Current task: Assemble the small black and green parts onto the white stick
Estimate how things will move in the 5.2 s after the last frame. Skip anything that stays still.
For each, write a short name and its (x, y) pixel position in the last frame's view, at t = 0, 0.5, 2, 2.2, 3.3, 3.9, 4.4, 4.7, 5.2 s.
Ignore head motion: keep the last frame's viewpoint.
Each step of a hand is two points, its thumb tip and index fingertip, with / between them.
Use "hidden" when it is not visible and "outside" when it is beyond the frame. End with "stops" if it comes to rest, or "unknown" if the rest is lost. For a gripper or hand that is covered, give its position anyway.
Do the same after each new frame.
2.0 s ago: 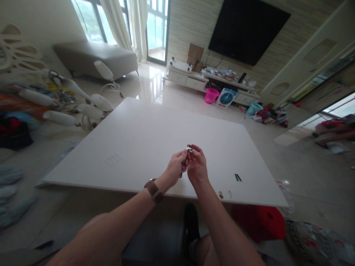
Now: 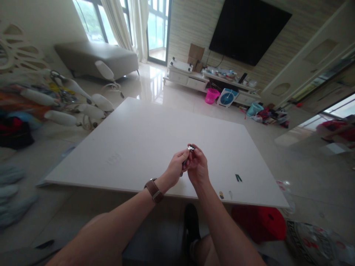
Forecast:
dark metal hand tool: (185, 162) (185, 162) (173, 162) (177, 167) (167, 166) hidden hidden hidden hidden
small green and black part: (191, 148) (192, 148) (208, 151) (209, 151) (206, 152) (191, 154) (184, 154) (181, 154) (182, 150)
left hand: (192, 150)/(189, 160) (192, 150)/(190, 160) (174, 165)/(176, 167) (174, 171)/(176, 169) (164, 170)/(166, 167) (187, 155)/(186, 158) (185, 152)/(186, 153) (182, 154)/(183, 154) (186, 154)/(183, 151)
right hand: (194, 150)/(191, 145) (196, 150)/(192, 146) (212, 150)/(207, 149) (212, 150)/(208, 148) (204, 147)/(206, 147) (192, 154)/(193, 151) (185, 160)/(187, 152) (193, 171)/(191, 166) (193, 176)/(189, 174)

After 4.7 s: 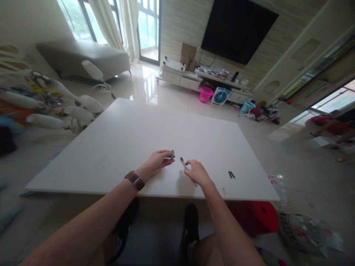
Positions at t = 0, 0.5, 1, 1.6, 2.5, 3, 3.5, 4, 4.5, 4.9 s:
white stick with dark tip: (187, 170) (186, 170) (183, 171) (180, 166) (189, 154) (191, 153) (183, 157) (181, 164) stops
left hand: (174, 154)/(174, 154) (177, 154)/(174, 151) (175, 153)/(175, 151) (175, 154)/(174, 148) (176, 153)/(170, 149) stops
right hand: (186, 170)/(185, 166) (186, 176)/(183, 173) (183, 178)/(180, 177) (185, 173)/(180, 168) (189, 155)/(187, 159) (191, 154)/(189, 157) (185, 158)/(184, 164) (183, 163)/(183, 169) stops

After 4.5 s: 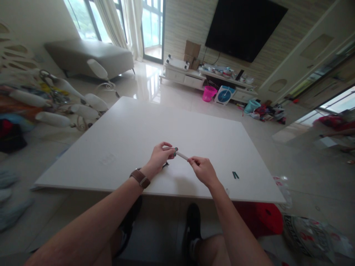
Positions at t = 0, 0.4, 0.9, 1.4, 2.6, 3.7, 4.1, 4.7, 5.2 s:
white stick with dark tip: (187, 159) (185, 161) (185, 162) (192, 156) (187, 159) (185, 163) (188, 158) (191, 157) (193, 155)
left hand: (178, 150)/(172, 147) (178, 151)/(172, 149) (179, 151)/(173, 149) (178, 159)/(176, 150) (177, 155)/(174, 150) (178, 151)/(172, 149) (179, 151)/(173, 149) (180, 156)/(175, 149) (179, 156)/(174, 149)

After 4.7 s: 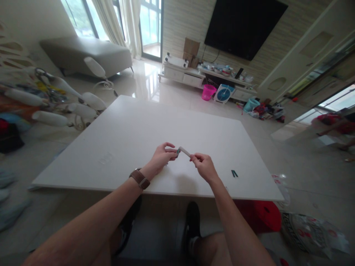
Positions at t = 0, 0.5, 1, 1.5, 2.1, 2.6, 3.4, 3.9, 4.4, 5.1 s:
small green and black part: (179, 151) (177, 151) (176, 152) (175, 153) (174, 152) (174, 151) (173, 149) (171, 153) (176, 151) (179, 156)
white stick with dark tip: (190, 156) (192, 153) (186, 160) (185, 160) (183, 171) (188, 168) (185, 167) (188, 168) (186, 165) (188, 169)
left hand: (179, 155)/(174, 148) (178, 154)/(173, 147) (177, 150)/(171, 148) (177, 150)/(172, 148) (177, 148)/(171, 147) (177, 147)/(172, 147) (176, 147)/(170, 145) (173, 150)/(168, 147) (178, 148)/(171, 146) (180, 153)/(179, 150)
right hand: (190, 156)/(189, 163) (193, 154)/(191, 160) (186, 160)/(186, 166) (187, 160)/(187, 167) (184, 171)/(185, 177) (191, 169)/(187, 168) (191, 170)/(188, 168) (191, 173)/(190, 170) (184, 163)/(186, 162) (179, 160)/(179, 158)

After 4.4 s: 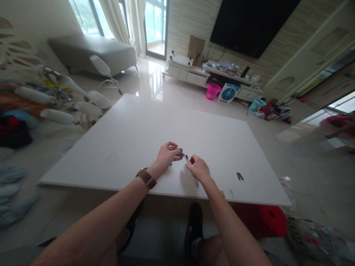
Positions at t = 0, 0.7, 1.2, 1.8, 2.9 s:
small green and black part: (181, 153) (184, 157) (189, 156) (231, 172) (236, 175)
white stick with dark tip: (191, 167) (193, 171) (194, 174) stops
left hand: (183, 150)/(177, 147) (186, 155)/(184, 151) (189, 155)/(187, 157) (194, 163)/(194, 163) (194, 167)/(194, 166)
right hand: (188, 164)/(190, 164) (184, 162)/(184, 160) (192, 157)/(191, 156) (231, 173)/(231, 174) (235, 178)/(233, 174)

